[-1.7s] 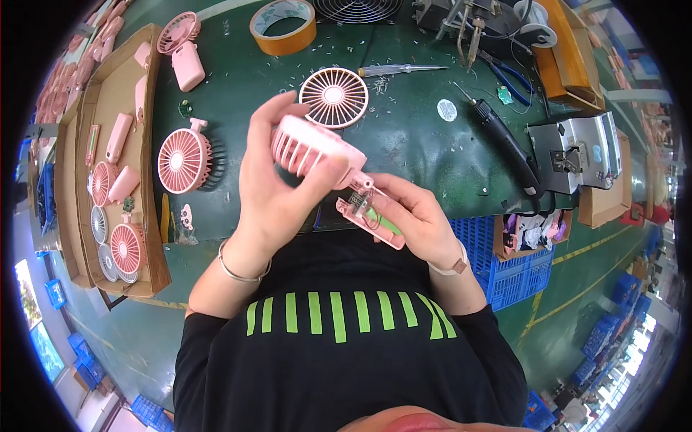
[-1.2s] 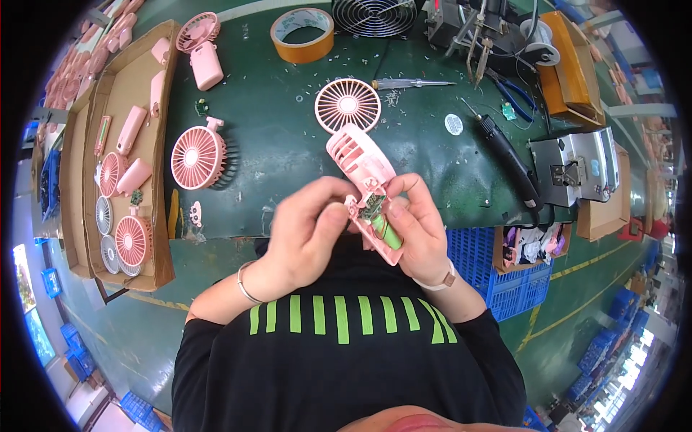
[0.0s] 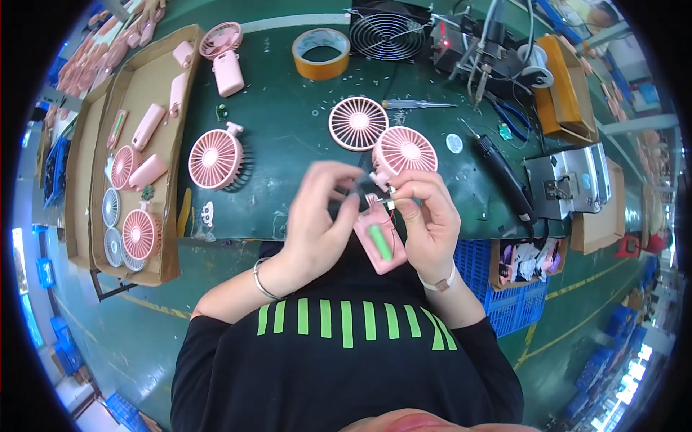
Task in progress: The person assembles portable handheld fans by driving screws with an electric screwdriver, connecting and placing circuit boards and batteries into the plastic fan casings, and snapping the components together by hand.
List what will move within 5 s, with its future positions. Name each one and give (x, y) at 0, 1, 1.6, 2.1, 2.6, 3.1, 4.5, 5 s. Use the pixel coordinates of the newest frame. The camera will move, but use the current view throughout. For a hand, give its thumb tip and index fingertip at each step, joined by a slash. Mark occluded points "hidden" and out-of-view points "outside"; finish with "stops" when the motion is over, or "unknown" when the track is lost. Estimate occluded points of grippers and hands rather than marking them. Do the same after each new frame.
pink fan head: (405, 154) hidden (364, 253) (415, 215) (444, 206) (446, 192) (441, 156) (433, 172)
pink handle casing with green battery: (381, 239) (434, 236) (452, 209) (463, 196) (472, 184) (480, 174) (474, 159) (474, 159)
small green circuit board: (387, 202) (423, 206) (421, 228) (469, 162) (482, 150) (482, 143) (473, 115) (487, 87)
left hand: (358, 200)/(366, 177) (427, 225)/(426, 201) (422, 235)/(425, 232) (466, 153)/(462, 161) (483, 177)/(476, 175) (470, 149)/(469, 157) (456, 110)/(455, 115) (445, 128)/(446, 135)
right hand: (399, 198)/(399, 195) (440, 211)/(439, 206) (461, 190)/(461, 188) (471, 173)/(473, 164) (485, 141)/(486, 141) (483, 143)/(484, 137) (476, 124)/(480, 119) (506, 118)/(509, 111)

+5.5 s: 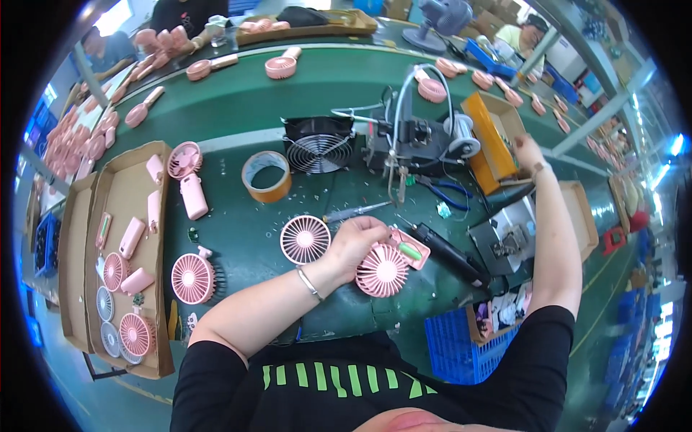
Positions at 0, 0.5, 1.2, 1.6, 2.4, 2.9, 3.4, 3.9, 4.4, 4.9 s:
pink fan head: (382, 270) (381, 269) (378, 270) (379, 267) (377, 264) (378, 260) stops
strip of green circuit boards: hidden (531, 121) (446, 187) (448, 192) (431, 213) stops
left hand: (390, 232)/(391, 233) (389, 231)/(389, 230) (384, 229)/(385, 232) (382, 225)/(384, 230) (382, 218)/(384, 222) (384, 218)/(386, 219) (387, 211)/(388, 215) stops
right hand: (514, 148)/(517, 140) (526, 132)/(536, 136) (448, 188)/(442, 190) (439, 197)/(440, 192) (449, 199)/(447, 195) (445, 203)/(441, 200) (449, 204)/(446, 200) (450, 203)/(448, 199) (453, 204)/(451, 200) (445, 203)/(450, 188)

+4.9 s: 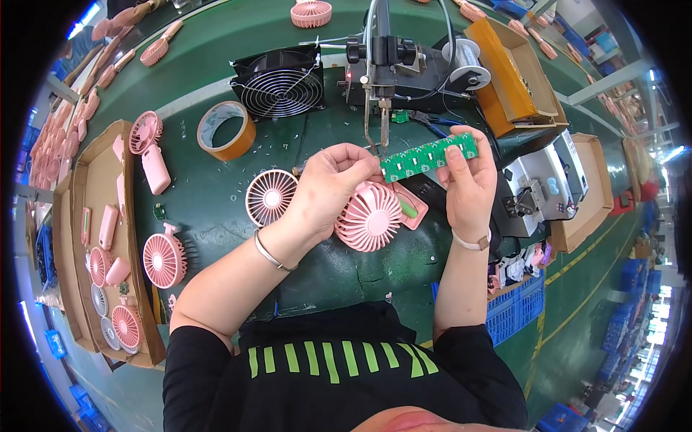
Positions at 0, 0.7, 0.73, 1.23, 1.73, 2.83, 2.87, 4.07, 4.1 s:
pink fan head: (368, 216) (365, 222) (365, 222) (363, 216) hidden (364, 223) (365, 225) (340, 305) (339, 306)
strip of green circuit boards: (429, 158) (424, 148) (424, 148) (423, 145) (426, 142) (424, 148) (425, 150) (380, 255) (379, 256)
right hand: (448, 149)/(455, 129) (421, 151)/(437, 121) (421, 150)/(437, 121) (420, 147)/(444, 114) (422, 145)/(447, 112) (419, 152)/(442, 121) (419, 153)/(442, 122) (350, 266)/(354, 228) (350, 266)/(354, 229)

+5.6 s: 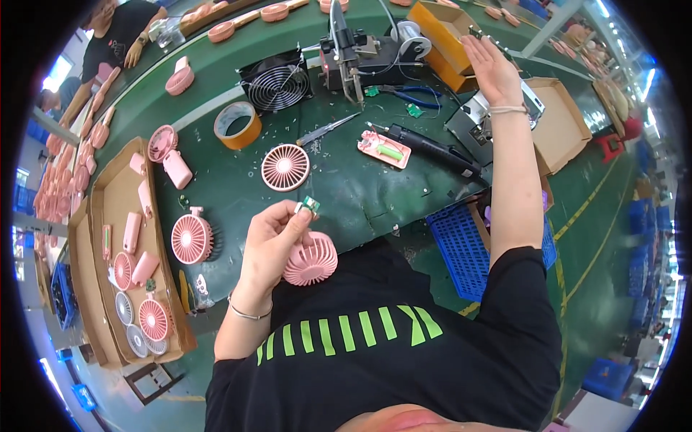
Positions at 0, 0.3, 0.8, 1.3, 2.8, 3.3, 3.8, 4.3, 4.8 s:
pink fan head: (309, 259) (290, 262) (285, 264) (291, 267) (293, 271) (291, 274) (305, 239) (268, 209) (322, 132)
pink handle casing with green battery: (384, 150) (384, 150) (338, 214) (318, 215) (325, 226) (321, 241) (338, 204) (315, 237) (293, 230)
strip of green circuit boards: (492, 45) (465, 46) hidden hidden hidden hidden hidden hidden hidden
small green circuit board: (309, 205) (288, 206) (278, 216) (293, 224) (304, 218) (305, 223) (311, 200) (318, 225) (292, 192)
left hand: (307, 212)/(312, 218) (292, 214)/(294, 212) (287, 224)/(281, 223) (294, 231)/(288, 224) (300, 225)/(294, 220) (305, 233)/(306, 235) (309, 267)/(295, 225) (274, 236)/(276, 225) (305, 279)/(295, 192)
right hand: (485, 40)/(473, 37) (393, 121)/(395, 117) (331, 196)/(329, 196) (315, 220)/(314, 216) (321, 215)/(323, 215) (309, 238)/(302, 220) (316, 211)/(308, 193) (306, 206)/(296, 199) (333, 163)/(305, 144)

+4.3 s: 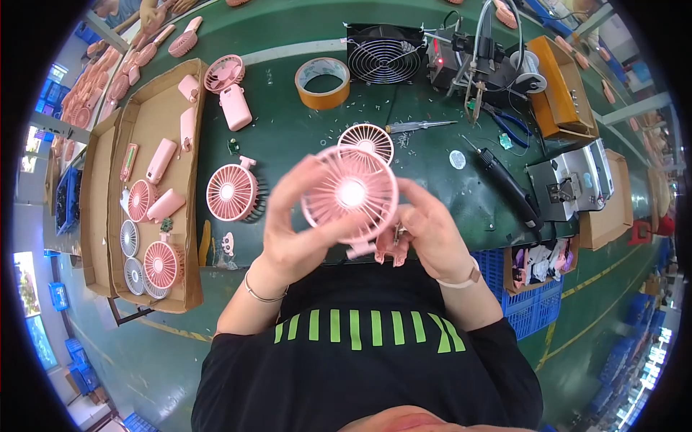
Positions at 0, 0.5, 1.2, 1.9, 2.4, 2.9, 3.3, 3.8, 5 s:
pink fan head: (349, 194) (450, 142) (385, 170) (362, 158) (362, 166) (359, 170) (350, 174) (314, 163) (298, 170)
pink handle casing with green battery: (393, 244) (376, 232) (363, 250) (358, 244) (369, 252) (368, 256) (364, 258) (362, 237) (338, 242)
small green circuit board: (398, 231) (391, 191) (395, 240) (368, 241) (377, 221) (368, 221) (361, 221) (353, 207) (338, 213)
left hand: (342, 224)/(357, 218) (374, 291)/(383, 185) (370, 219)/(388, 215) (360, 205)/(381, 203) (358, 205)/(386, 208) (356, 207)/(381, 210) (346, 210)/(371, 214) (338, 198)/(362, 178) (327, 209)/(337, 194)
right hand: (395, 209)/(379, 191) (451, 182)/(424, 144) (411, 185)/(392, 176) (395, 247)/(382, 228) (390, 228)/(382, 210) (390, 228)/(383, 217) (377, 246)/(370, 232) (350, 245)/(354, 227) (351, 231)/(360, 214)

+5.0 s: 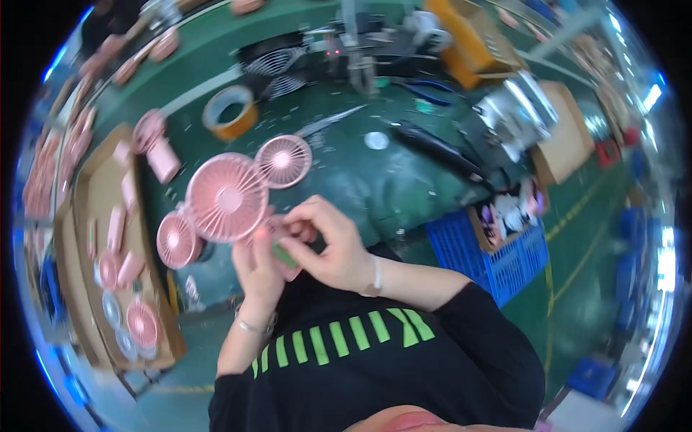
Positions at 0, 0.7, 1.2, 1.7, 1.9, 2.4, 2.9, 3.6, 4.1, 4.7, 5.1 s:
pink fan head: (227, 198) (283, 188) (294, 186) (280, 196) (282, 198) (311, 192) (630, 179) (559, 157) stops
pink handle casing with green battery: (283, 255) (314, 264) (323, 268) (314, 268) (316, 270) (332, 263) (604, 190) hidden hidden hidden hidden
small green circuit board: (272, 228) (306, 237) (313, 236) (306, 247) (308, 248) (328, 244) hidden hidden hidden hidden hidden
left hand: (261, 227)/(270, 210) (320, 238)/(330, 223) (325, 241)/(331, 216) (317, 253)/(326, 225) (319, 255)/(328, 228) (341, 269)/(347, 233) (343, 263)/(353, 243) (287, 244)/(293, 233) (278, 250)/(268, 252) (264, 251)/(259, 254) (169, 225)/(156, 215)
right hand: (288, 241)/(290, 222) (325, 200)/(314, 188) (336, 194)/(322, 181) (321, 207)/(308, 197) (323, 209)/(310, 199) (344, 215)/(336, 190) (611, 166)/(613, 162) (584, 164)/(579, 158) (381, 227)/(375, 228) (388, 224)/(380, 222) (382, 223)/(373, 221)

